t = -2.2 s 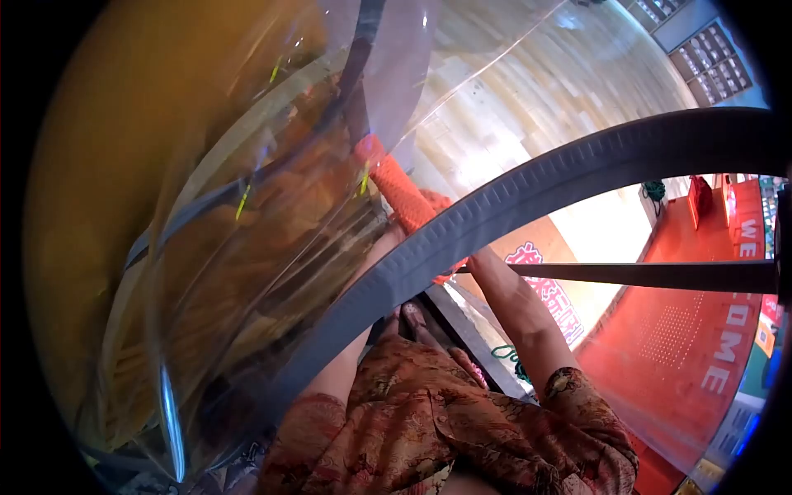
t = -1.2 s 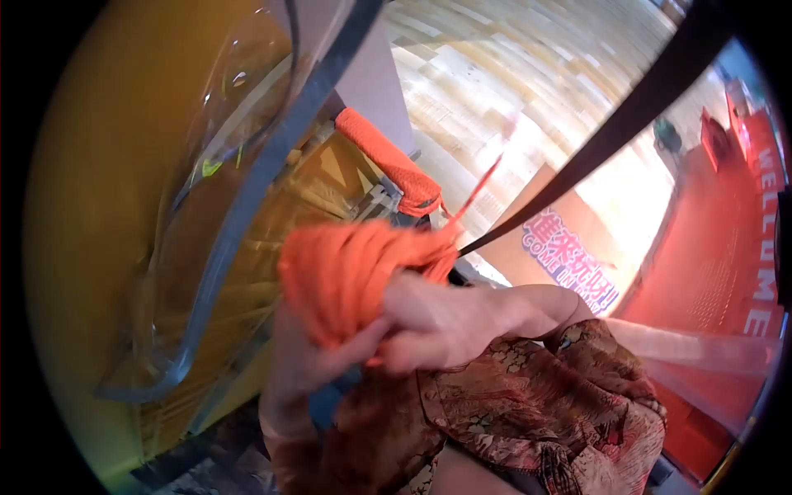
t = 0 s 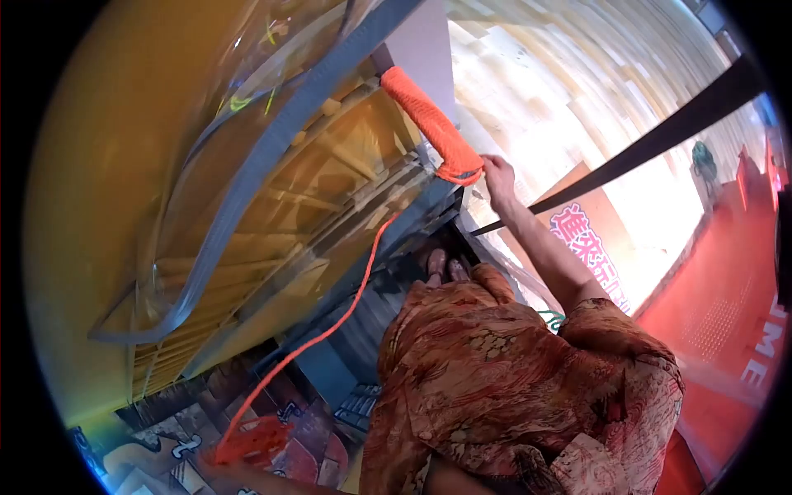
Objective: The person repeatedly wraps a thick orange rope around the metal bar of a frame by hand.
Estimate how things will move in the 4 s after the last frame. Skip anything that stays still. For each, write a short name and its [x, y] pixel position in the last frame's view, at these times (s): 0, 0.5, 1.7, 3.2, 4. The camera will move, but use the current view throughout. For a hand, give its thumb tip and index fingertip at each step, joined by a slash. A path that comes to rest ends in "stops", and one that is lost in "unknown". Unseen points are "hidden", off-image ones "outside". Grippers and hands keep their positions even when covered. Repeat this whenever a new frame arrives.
coiled orange rope: [254, 442] [287, 294] hidden [242, 337] [243, 420]
left hand: [199, 448]/[207, 451] [243, 302]/[249, 299] unknown
right hand: [481, 158]/[476, 159] [442, 139]/[431, 148] [466, 128]/[465, 130] [418, 78]/[417, 108] [432, 161]/[433, 169]

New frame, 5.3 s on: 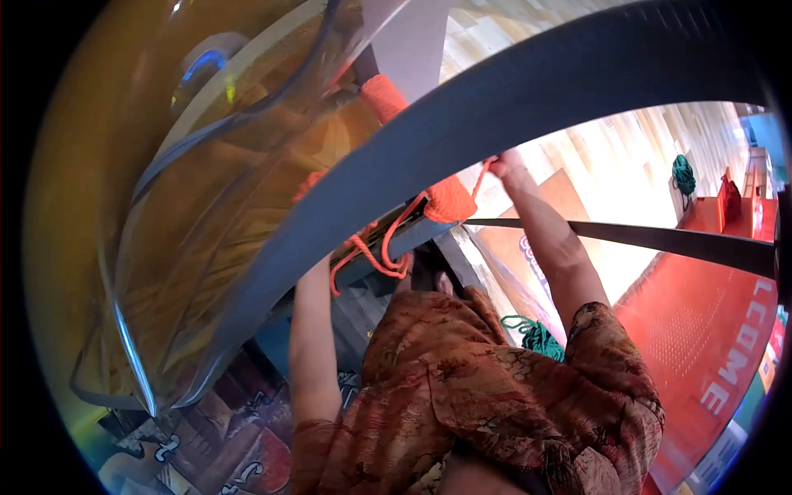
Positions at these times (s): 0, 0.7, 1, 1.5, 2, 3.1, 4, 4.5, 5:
coiled orange rope: [340, 229] [332, 230] [362, 194] [397, 199] [440, 151] [646, 425] [667, 377] [668, 340] [656, 353]
left hand: [332, 188]/[328, 186] [294, 194]/[292, 196] [319, 157]/[318, 160] [394, 158]/[400, 161] [435, 155]/[436, 145] [468, 219]/[472, 202] [462, 333]/[457, 296] [397, 359]/[400, 354] [408, 379]/[414, 372]
right hand: [490, 133]/[491, 133] [571, 184]/[565, 183] [538, 198]/[536, 200] [431, 165]/[418, 173] [431, 149]/[416, 156] unknown

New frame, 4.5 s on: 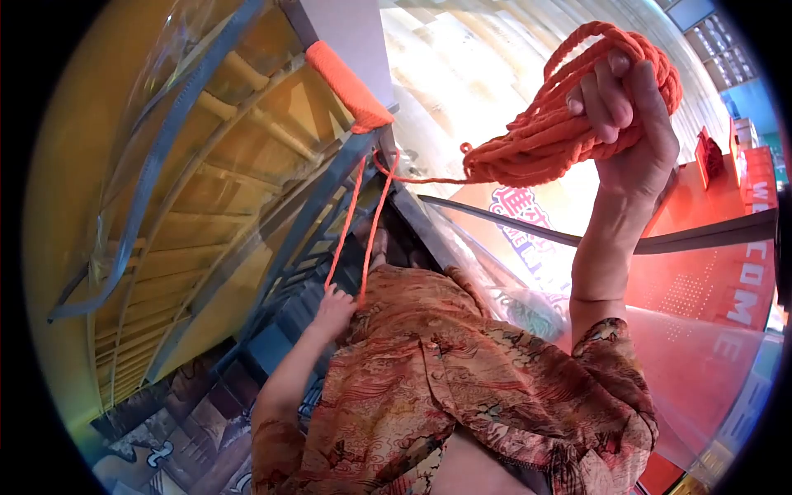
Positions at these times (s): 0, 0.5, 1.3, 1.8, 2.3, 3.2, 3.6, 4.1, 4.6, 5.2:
coiled orange rope: [572, 114] [578, 151] [389, 208] [368, 177] [359, 171] [197, 316] [225, 470] [258, 468] [214, 311] [343, 135]
left hand: [351, 311]/[354, 306] [346, 310]/[352, 301] [519, 290]/[523, 278] [345, 143]/[345, 138] [350, 148]/[353, 131] [155, 380]/[152, 368] [170, 488]/[165, 481] outside/[189, 492] [190, 321]/[177, 307] [327, 130]/[326, 118]
right hand: [651, 67]/[617, 63] [642, 99]/[609, 97] [375, 203]/[378, 205] [361, 155]/[355, 159] [354, 141]/[343, 149] [431, 207]/[429, 211] [395, 181]/[399, 178] [402, 176]/[404, 184] [466, 169]/[480, 141] [449, 134]/[444, 138]

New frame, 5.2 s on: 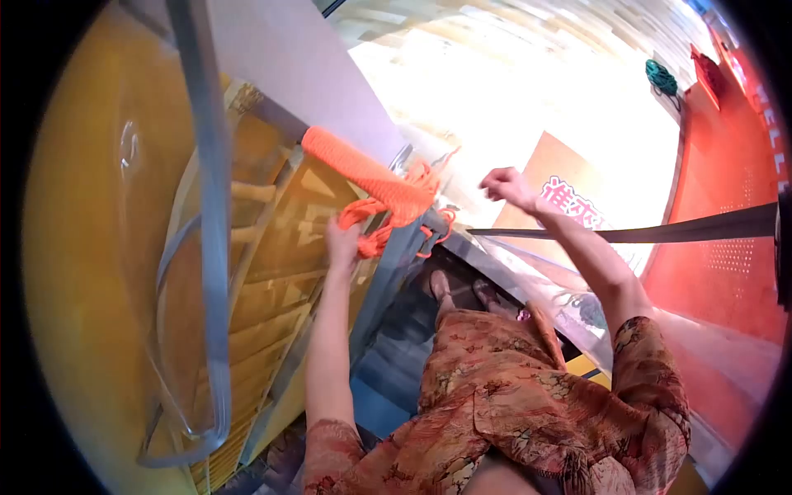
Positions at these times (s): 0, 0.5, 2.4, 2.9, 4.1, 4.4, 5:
coiled orange rope: [377, 220] [417, 183] [379, 236] [323, 397] outside [350, 477] [370, 482]
left hand: [359, 221]/[353, 207] [418, 176]/[414, 161] [367, 227]/[362, 214] [305, 473]/[263, 446] outside outside outside
right hand: [485, 181]/[480, 185] [413, 156]/[405, 165] [411, 243]/[406, 250] [426, 308]/[423, 313] [417, 334]/[396, 324] [410, 369]/[400, 367] [419, 380]/[415, 376]

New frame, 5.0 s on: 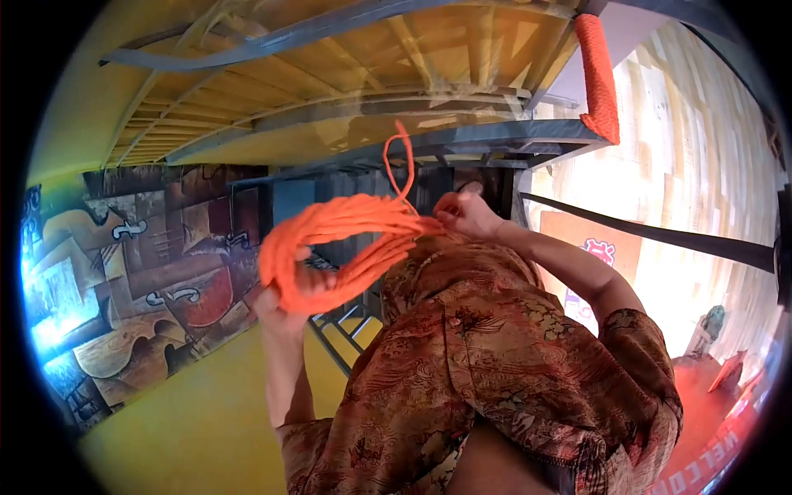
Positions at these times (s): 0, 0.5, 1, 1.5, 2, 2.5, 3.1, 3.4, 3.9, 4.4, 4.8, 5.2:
coiled orange rope: [340, 245] [205, 308] [173, 360] [248, 276] [339, 168] [356, 151] [263, 171] [290, 153] [371, 107] [405, 77] [445, 64] [485, 58]
left hand: [258, 295]/[300, 253] [121, 437]/[63, 336] [90, 425]/[82, 416] [206, 280]/[211, 267] [290, 167]/[285, 139] [316, 133]/[320, 140] [211, 159]/[217, 157] [242, 125]/[244, 130] [354, 96]/[360, 97] [417, 66]/[416, 57] [457, 38]/[460, 40] [504, 25]/[501, 23]
right hand: [441, 219]/[437, 213] [381, 226]/[362, 200] [464, 191]/[462, 189] [318, 127]/[319, 145] [265, 123]/[255, 126] [417, 91]/[421, 99] [548, 131]/[547, 119] [548, 124]/[548, 118] [535, 78]/[535, 74] [625, 83]/[618, 85] [619, 116]/[608, 142] [608, 160]/[598, 167]

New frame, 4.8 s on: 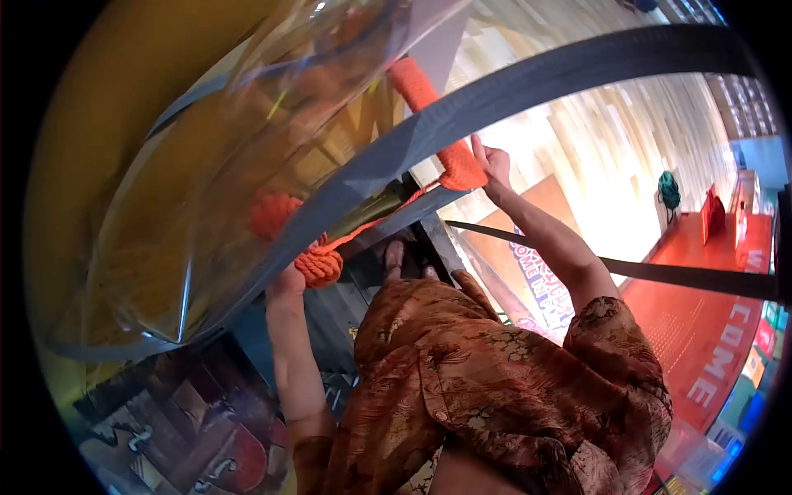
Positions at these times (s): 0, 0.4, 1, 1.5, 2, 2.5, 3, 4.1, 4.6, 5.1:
coiled orange rope: [297, 241] [323, 215] [396, 134] [452, 142] [508, 153] [585, 216] [590, 367] [368, 199] [391, 197] [397, 197]
left hand: [290, 210]/[294, 205] [319, 168]/[317, 165] [414, 148]/[409, 142] [438, 157]/[432, 140] [422, 163]/[425, 146] [459, 231]/[469, 220] [350, 292]/[351, 290] [382, 189]/[366, 162] [395, 149]/[392, 143] [420, 135]/[419, 129]
right hand: [474, 138]/[478, 167] [482, 211]/[478, 218] [481, 193]/[480, 199] [464, 139]/[449, 146] [536, 124]/[535, 125] [603, 199]/[595, 199] [677, 372]/[663, 373] [376, 160]/[354, 167] [472, 118]/[466, 125] [437, 157]/[432, 138]

